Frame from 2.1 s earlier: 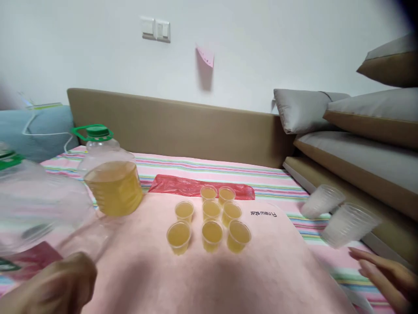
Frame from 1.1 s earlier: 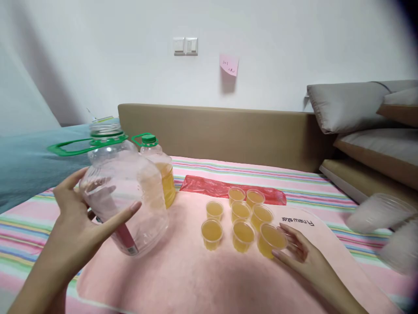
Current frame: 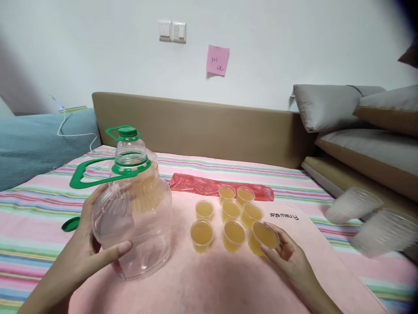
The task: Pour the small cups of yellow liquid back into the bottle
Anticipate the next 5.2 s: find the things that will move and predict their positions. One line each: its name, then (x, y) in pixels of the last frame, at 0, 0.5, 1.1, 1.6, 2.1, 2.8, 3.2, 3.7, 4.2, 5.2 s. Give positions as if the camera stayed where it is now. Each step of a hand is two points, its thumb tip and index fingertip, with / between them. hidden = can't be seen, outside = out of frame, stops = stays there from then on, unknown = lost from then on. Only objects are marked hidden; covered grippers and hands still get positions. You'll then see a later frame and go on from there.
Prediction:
large clear uncapped bottle with green handle: (134, 220) (145, 221) (155, 232) (162, 232) (164, 232) (163, 232) (161, 231) stops
small clear plastic cup: (263, 239) (280, 232) (248, 181) (208, 170) (205, 173) (201, 170) (194, 166) (189, 164) (191, 161) (187, 157)
left hand: (135, 236)/(110, 185) (142, 231)/(120, 181) (144, 247)/(123, 186) (154, 254)/(131, 186) (158, 252)/(136, 185) (155, 253)/(135, 186) (152, 251)/(133, 185) (152, 251)/(132, 186) stops
right hand: (263, 242)/(264, 224) (278, 238)/(278, 215) (254, 177)/(246, 159) (208, 163)/(205, 147) (203, 171)/(200, 152) (195, 172)/(193, 147) (186, 170)/(184, 146) (176, 170)/(180, 148) (179, 174)/(178, 144) (180, 177)/(173, 151)

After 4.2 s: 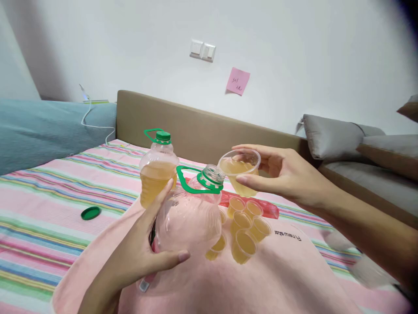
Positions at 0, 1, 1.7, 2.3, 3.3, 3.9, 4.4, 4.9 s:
small clear plastic cup: (242, 171) (240, 167) (237, 164) (235, 162) (236, 161) (233, 158) (232, 156) (227, 152)
right hand: (234, 180)/(228, 154) (234, 183)/(225, 161) (230, 181)/(223, 156) (231, 181)/(221, 161) (233, 180)/(219, 144) (228, 178)/(214, 137) (230, 172)/(210, 134) (228, 168)/(201, 136)

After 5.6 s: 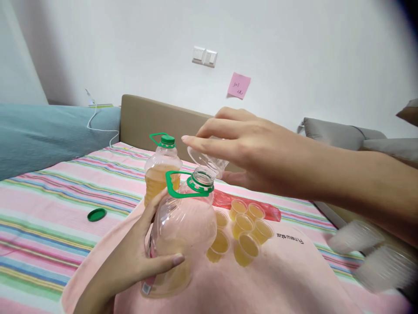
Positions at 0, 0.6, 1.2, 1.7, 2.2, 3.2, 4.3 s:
large clear uncapped bottle with green handle: (182, 234) (181, 235) (176, 223) (174, 210) stops
small clear plastic cup: (209, 157) (201, 160) (252, 171) (284, 210) (289, 215) (291, 209) (291, 212)
left hand: (182, 248)/(164, 189) (178, 250)/(162, 192) (176, 232)/(158, 186) unknown
right hand: (212, 161)/(182, 154) (204, 158)/(179, 175) (248, 182)/(255, 161) (279, 214)/(276, 201) (288, 221)/(284, 206) (288, 215)/(288, 193) (295, 214)/(290, 193)

